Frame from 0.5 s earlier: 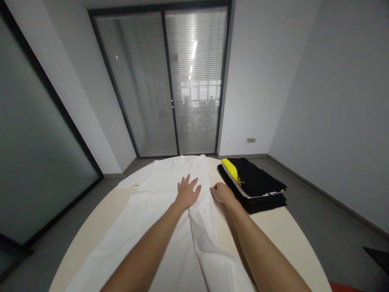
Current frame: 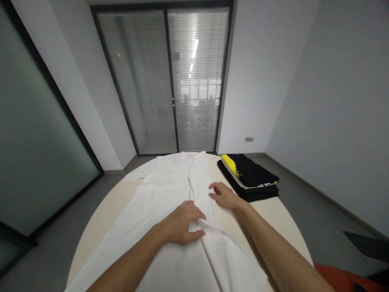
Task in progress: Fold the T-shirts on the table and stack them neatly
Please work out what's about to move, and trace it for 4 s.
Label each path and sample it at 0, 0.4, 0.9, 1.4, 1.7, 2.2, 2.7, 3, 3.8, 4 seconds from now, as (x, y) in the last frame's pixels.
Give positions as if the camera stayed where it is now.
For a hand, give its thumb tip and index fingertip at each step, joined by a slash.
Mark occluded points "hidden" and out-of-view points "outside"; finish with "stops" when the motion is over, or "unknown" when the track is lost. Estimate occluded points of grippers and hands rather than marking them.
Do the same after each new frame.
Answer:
white T-shirt: (172, 207) (170, 209) (169, 210) (168, 211) (168, 209) (168, 213) (168, 211) (169, 211) (173, 215) (176, 216)
left hand: (203, 234)/(206, 224) (202, 261)/(203, 240) (196, 257)/(203, 257) (201, 260)/(204, 262) (197, 227)/(194, 227) outside (209, 290)/(219, 239) outside/(237, 279) outside (240, 283)/(249, 269)
right hand: (211, 193)/(210, 188) (209, 204)/(208, 194) (210, 203)/(207, 194) (210, 203)/(208, 194) (209, 204)/(208, 199) (208, 209)/(205, 201) (207, 206)/(204, 196) (207, 203)/(203, 194) (210, 191)/(210, 194) (210, 195)/(207, 189)

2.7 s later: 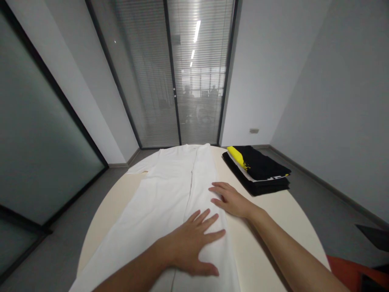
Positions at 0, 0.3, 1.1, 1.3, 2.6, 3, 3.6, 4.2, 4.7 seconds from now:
white T-shirt: (173, 206) (174, 205) (179, 209) (182, 210) (183, 206) (181, 200) (178, 191) (178, 194) (178, 194)
left hand: (219, 287)/(228, 235) (228, 289)/(248, 275) outside (252, 280)/(260, 265) (201, 183)/(203, 176) (201, 184)/(204, 175) stops
right hand: (213, 200)/(209, 190) (213, 198)/(208, 188) (216, 185)/(217, 187) (216, 189)/(213, 182) (221, 183)/(219, 178) (216, 171)/(217, 167) unknown

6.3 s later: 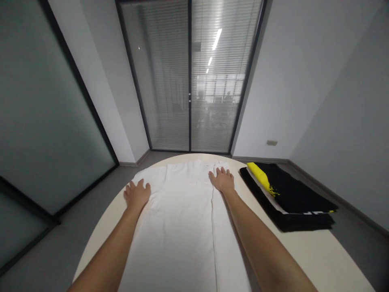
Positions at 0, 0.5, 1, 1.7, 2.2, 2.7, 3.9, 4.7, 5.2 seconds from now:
white T-shirt: (184, 217) (182, 217) (185, 218) (186, 220) (187, 219) (186, 219) (192, 219) (206, 221) (207, 223)
left hand: (148, 184)/(142, 181) (137, 187)/(139, 179) (165, 187)/(167, 178) (159, 191)/(164, 186) (160, 192)/(165, 189) (159, 190)/(158, 193) (176, 195)/(175, 190) (197, 210)/(197, 204) (206, 215)/(206, 208)
right hand: (210, 172)/(218, 169) (211, 173)/(218, 168) (211, 173)/(218, 169) (198, 180)/(188, 172) (196, 187)/(188, 184) (191, 189)/(184, 181) (186, 193)/(186, 183) (195, 182)/(194, 176) (201, 181)/(197, 172)

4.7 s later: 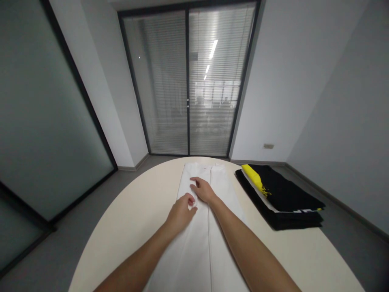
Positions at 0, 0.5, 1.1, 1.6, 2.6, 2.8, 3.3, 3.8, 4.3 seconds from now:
white T-shirt: (202, 222) (204, 223) (205, 223) (206, 219) (207, 219) (208, 220) (208, 215) (209, 210) (210, 215)
left hand: (193, 211)/(194, 205) (202, 215)/(203, 209) (210, 227)/(209, 217) (211, 231)/(210, 214) (202, 223)/(208, 214) (210, 228)/(209, 211) unknown
right hand: (192, 185)/(191, 179) (198, 183)/(194, 175) (198, 185)/(196, 173) (194, 177)/(192, 170) (200, 173)/(199, 168) (202, 176)/(202, 169) unknown

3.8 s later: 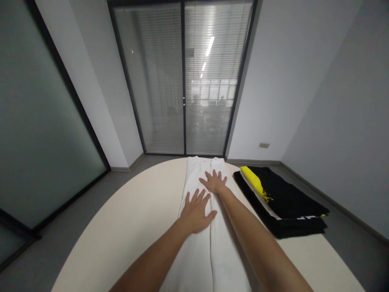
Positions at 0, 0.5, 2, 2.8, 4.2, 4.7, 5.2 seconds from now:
white T-shirt: (207, 215) (208, 222) (214, 243) (210, 237) (209, 238) (210, 239) (212, 243)
left hand: (216, 212)/(210, 195) (207, 211)/(205, 200) (203, 282)/(208, 246) (191, 257)/(195, 226) (173, 223)/(178, 217) (186, 239)/(191, 228) (199, 267)/(213, 250)
right hand: (200, 179)/(207, 172) (209, 181)/(209, 180) (234, 229)/(232, 218) (219, 253)/(212, 241) outside outside outside

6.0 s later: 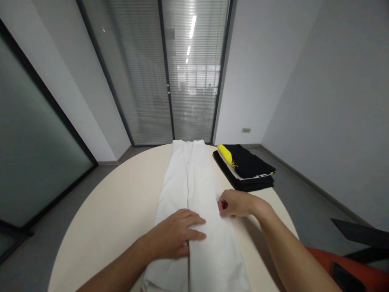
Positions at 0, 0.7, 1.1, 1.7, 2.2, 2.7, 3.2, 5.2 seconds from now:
left hand: (193, 248)/(207, 241) (182, 239)/(201, 219) (184, 255)/(205, 242) (209, 283)/(218, 281) (212, 286)/(206, 282) (209, 289)/(208, 285) (208, 289)/(209, 286) unknown
right hand: (226, 216)/(225, 217) (201, 198)/(202, 183) (210, 189)/(211, 186) (218, 187)/(219, 191) (213, 184)/(218, 187) (216, 180)/(219, 183) (205, 183)/(206, 174) (217, 177)/(219, 180)

